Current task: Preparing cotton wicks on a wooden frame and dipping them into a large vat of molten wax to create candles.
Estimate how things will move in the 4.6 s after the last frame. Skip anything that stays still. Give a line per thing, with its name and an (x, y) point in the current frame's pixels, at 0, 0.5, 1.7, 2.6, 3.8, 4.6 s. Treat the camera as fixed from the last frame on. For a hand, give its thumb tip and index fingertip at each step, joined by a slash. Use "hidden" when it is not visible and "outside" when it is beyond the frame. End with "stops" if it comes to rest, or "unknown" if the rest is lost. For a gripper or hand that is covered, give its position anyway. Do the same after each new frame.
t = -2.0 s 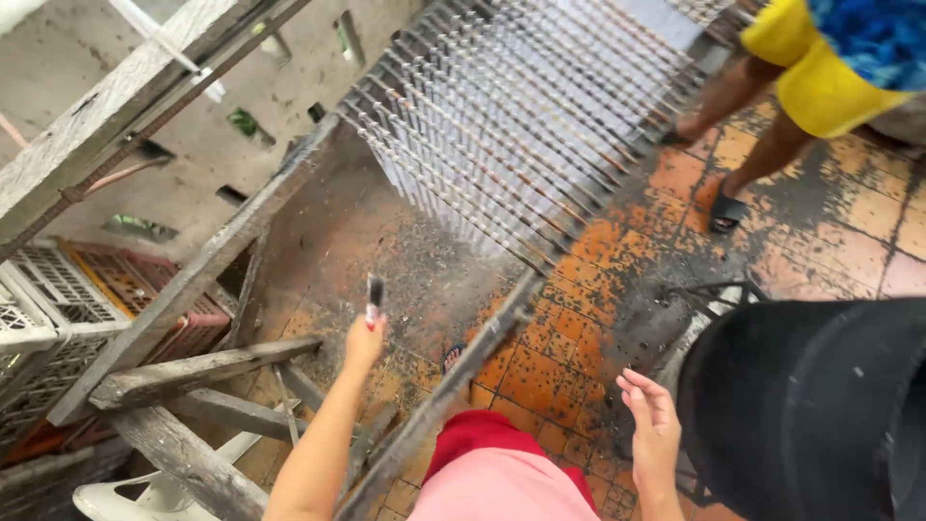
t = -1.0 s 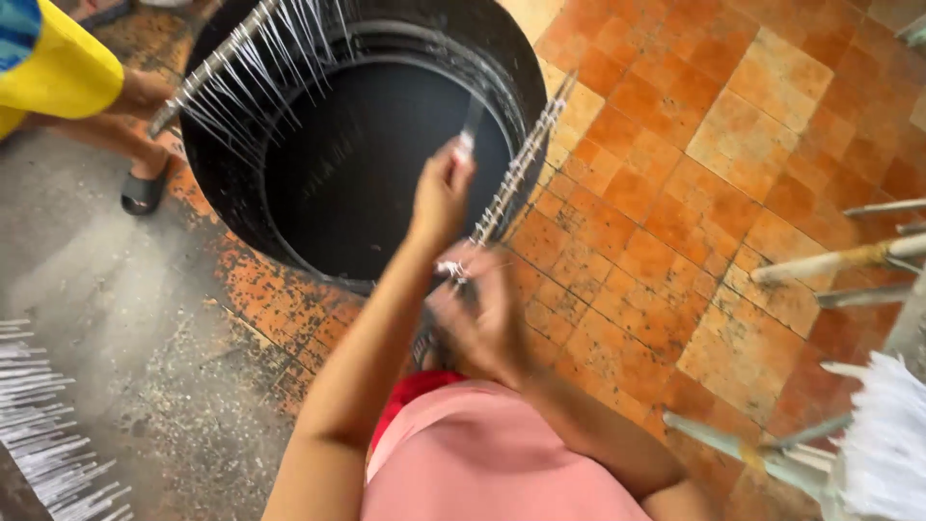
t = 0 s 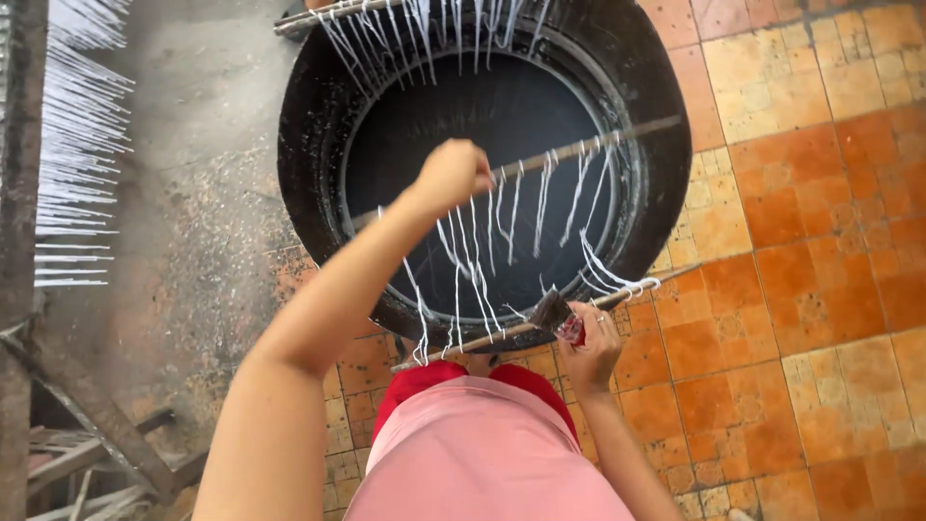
metal scraper with red and wooden handle: (564, 323) (565, 322) (622, 332) (649, 335) (635, 336) (634, 342)
wooden stick with white cotton wicks: (517, 168) (486, 85) (489, 82) (487, 192) (491, 190) (478, 173)
left hand: (488, 185)/(486, 178) (467, 93)/(460, 86) (472, 88)/(468, 89) (482, 193)/(476, 192) (480, 193)/(478, 194) (471, 179)/(467, 179)
right hand: (564, 318)/(569, 314) (566, 317)/(568, 306) (595, 320)/(597, 331) (625, 320)/(626, 332) (616, 323)/(618, 335) (614, 329)/(619, 341)

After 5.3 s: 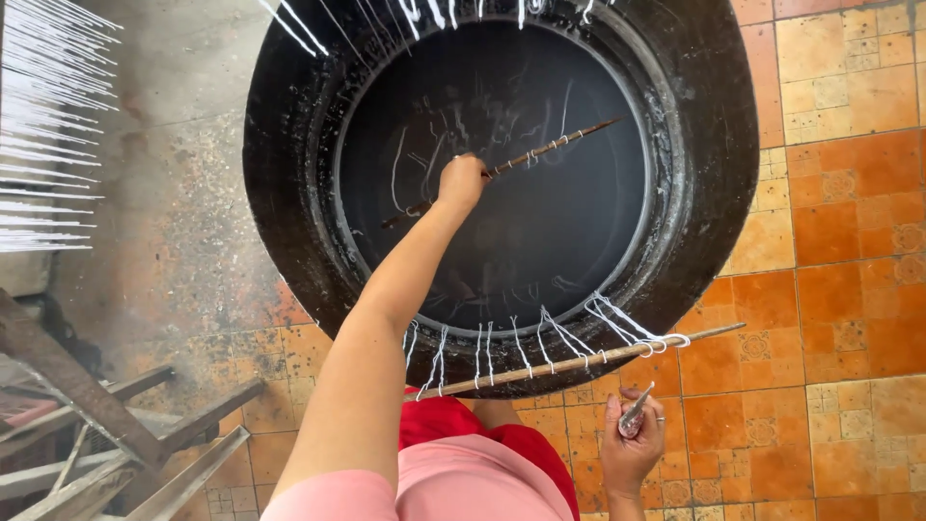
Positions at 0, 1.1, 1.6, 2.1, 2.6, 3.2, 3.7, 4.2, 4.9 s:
metal scraper with red and wooden handle: (635, 415) (715, 433) (576, 163) (543, 215) (600, 218) (594, 231) (611, 236) (629, 250) (651, 239)
wooden stick with white cotton wicks: (499, 169) (511, 158) (465, 194) (441, 234) (434, 241) (442, 249) (427, 276) (451, 260) (443, 263)
left hand: (486, 177)/(484, 180) (486, 174)/(483, 173) (444, 207)/(433, 203) (427, 242)/(417, 228) (423, 262)/(415, 252) (473, 268)/(475, 254) (346, 279)/(346, 251) (376, 251)/(397, 248) (262, 252)/(274, 228)
right hand: (614, 400)/(615, 410) (681, 394)/(687, 420) (568, 207)/(606, 166) (550, 260)/(573, 222) (602, 282)/(629, 226) (608, 285)/(623, 245) (621, 298)/(638, 255) (623, 293)/(668, 300) (643, 290)/(681, 282)

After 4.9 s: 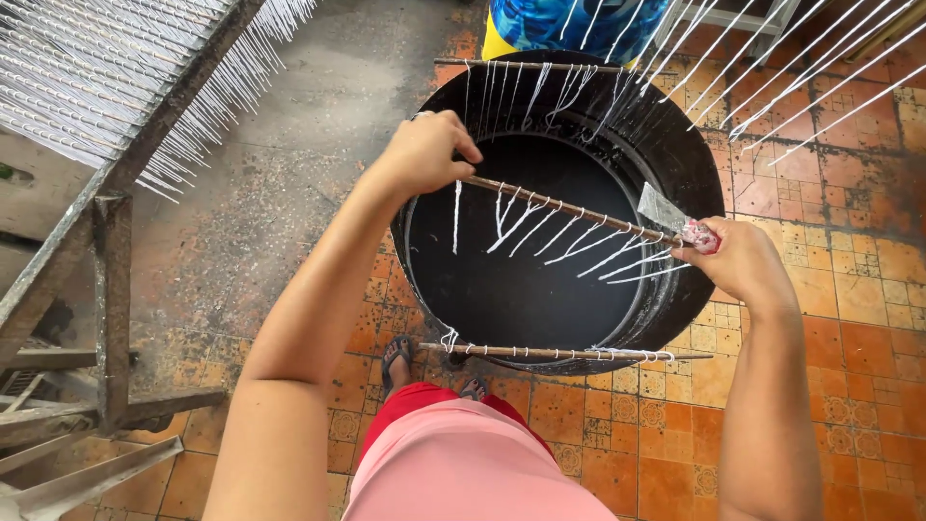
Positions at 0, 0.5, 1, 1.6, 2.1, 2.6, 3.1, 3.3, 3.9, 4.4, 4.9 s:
metal scraper with red and wooden handle: (680, 223) (685, 227) (689, 225) (687, 224) (695, 215) (788, 234) (680, 252) (649, 262) (636, 269) (644, 211) (591, 255)
wooden stick with white cotton wicks: (564, 207) (570, 207) (575, 205) (577, 206) (594, 204) (608, 195) (610, 185) (614, 176) (628, 133) (629, 130) (630, 117)
left hand: (471, 169)/(478, 161) (457, 167)/(467, 174) (496, 180)/(497, 165) (489, 181)/(500, 164) (459, 169)/(463, 173) (448, 165)/(452, 173) (439, 163)/(444, 170) (435, 155)/(442, 163) (434, 126)/(439, 136) stops
right hand: (672, 251)/(693, 253) (675, 253)/(696, 240) (676, 255)/(695, 249) (678, 254)/(694, 250) (697, 247)/(706, 229) (777, 246)/(789, 254) (672, 261)/(681, 264) (643, 270)/(651, 276) (629, 288)/(638, 290) (639, 225)/(647, 229) (594, 266)/(604, 269)

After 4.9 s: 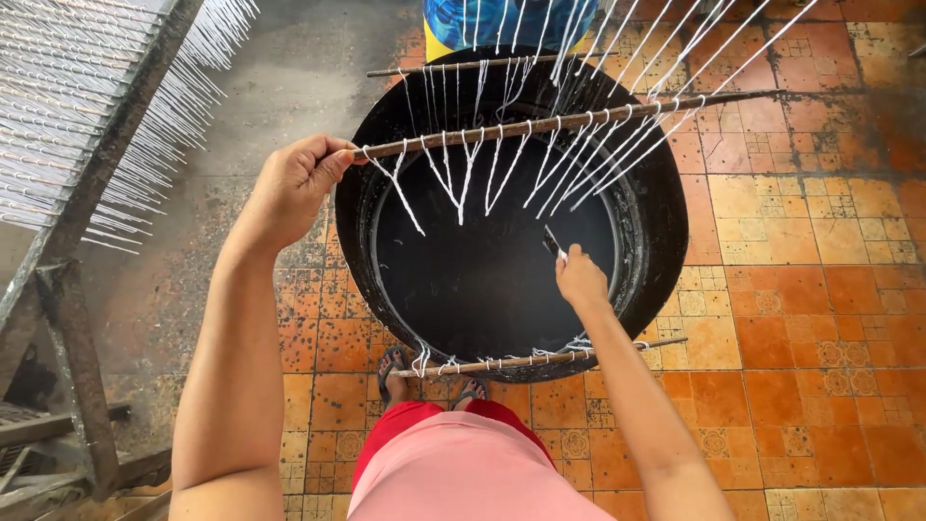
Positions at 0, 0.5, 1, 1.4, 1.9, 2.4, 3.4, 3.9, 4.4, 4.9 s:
metal scraper with red and wooden handle: (557, 250) (547, 208) (526, 263) (505, 216) (508, 217) (493, 259) (503, 291) (546, 221) (505, 254) (496, 258)
wooden stick with white cotton wicks: (553, 123) (546, 122) (539, 112) (545, 108) (561, 115) (580, 112) (600, 132) (594, 138) (593, 145) (580, 146)
left hand: (347, 156)/(360, 167) (336, 158)/(349, 169) (334, 153)/(346, 167) (340, 152)/(354, 165) (366, 158)/(380, 167) (379, 158)/(392, 167) (401, 167)/(412, 180) (391, 181)/(402, 192) (380, 191)/(395, 200) (387, 196)/(402, 206)
right hand: (561, 261)/(572, 263) (547, 225)/(559, 224) (532, 275)/(543, 275) (507, 231)/(518, 231) (509, 235)/(521, 237) (498, 268)/(507, 269) (507, 304)/(518, 303) (542, 232)/(554, 232) (505, 264)/(515, 268) (495, 273)/(507, 277)

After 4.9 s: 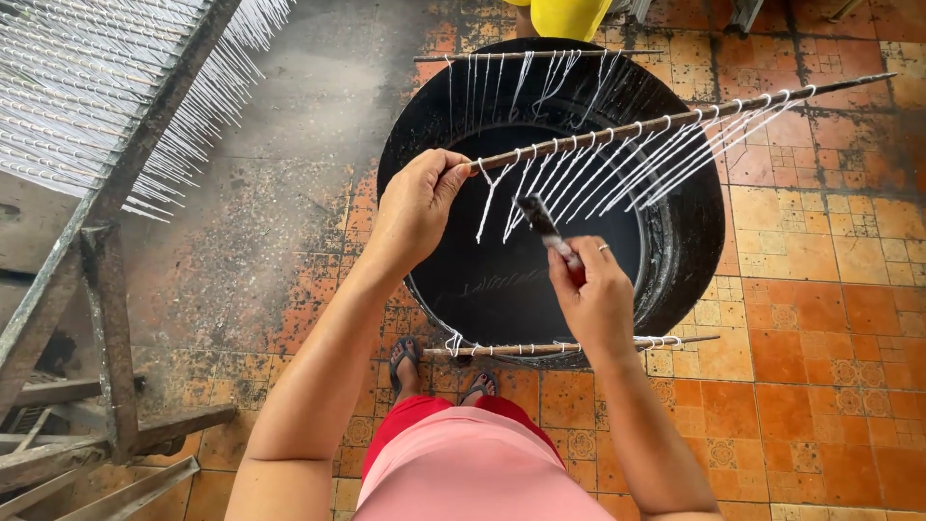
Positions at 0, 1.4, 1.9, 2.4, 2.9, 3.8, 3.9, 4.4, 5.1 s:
metal scraper with red and wooden handle: (551, 237) (650, 235) (577, 225) (706, 193) (558, 204) outside outside outside (49, 194)
wooden stick with white cotton wicks: (660, 124) (668, 145) (670, 155) (632, 145) (415, 146) outside outside outside outside
left hand: (462, 165)/(472, 177) (481, 175)/(491, 185) (489, 184)/(495, 193) (410, 197)/(423, 207) (67, 284)/(102, 280) outside outside outside outside
right hand: (550, 252)/(561, 257) (607, 248)/(597, 227) (550, 245)/(559, 260) (653, 190)/(673, 147) (504, 199)/(511, 158) outside outside outside (28, 193)/(45, 193)

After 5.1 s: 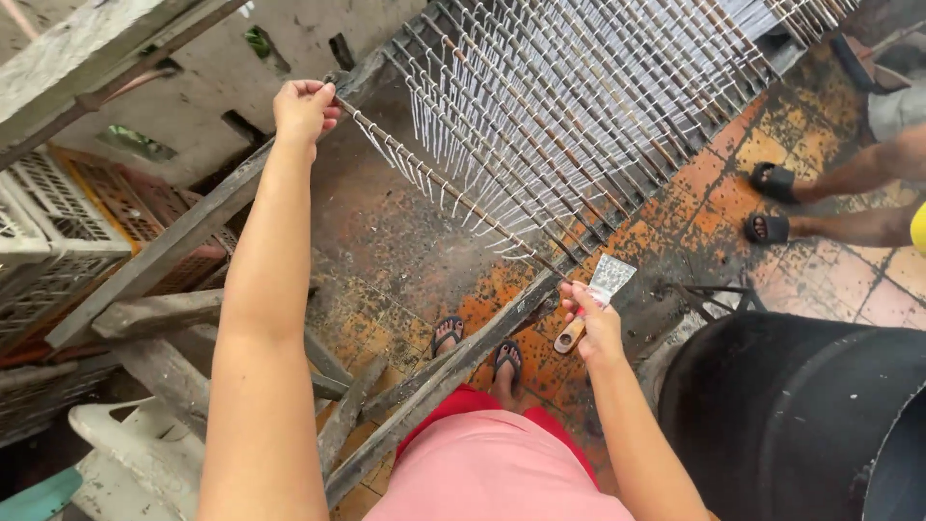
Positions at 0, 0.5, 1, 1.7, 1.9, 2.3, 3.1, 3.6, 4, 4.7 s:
metal scraper with red and wooden handle: (595, 301) (595, 293) (612, 327) outside outside outside outside outside outside outside
wooden stick with white cotton wicks: (449, 188) (463, 169) (466, 167) (466, 167) (466, 167) hidden hidden hidden hidden hidden
wooden stick with white cotton wicks: outside outside outside outside outside outside outside (830, 477) (835, 472) (852, 476)
left hand: (329, 87)/(322, 90) (348, 69)/(364, 62) (359, 93)/(363, 75) (816, 494)/(840, 499) outside outside outside (846, 490)/(858, 487) (855, 490)/(866, 483) (878, 497)/(883, 489)
right hand: (573, 287)/(573, 282) (575, 279)/(575, 278) (601, 307)/(600, 307) unknown

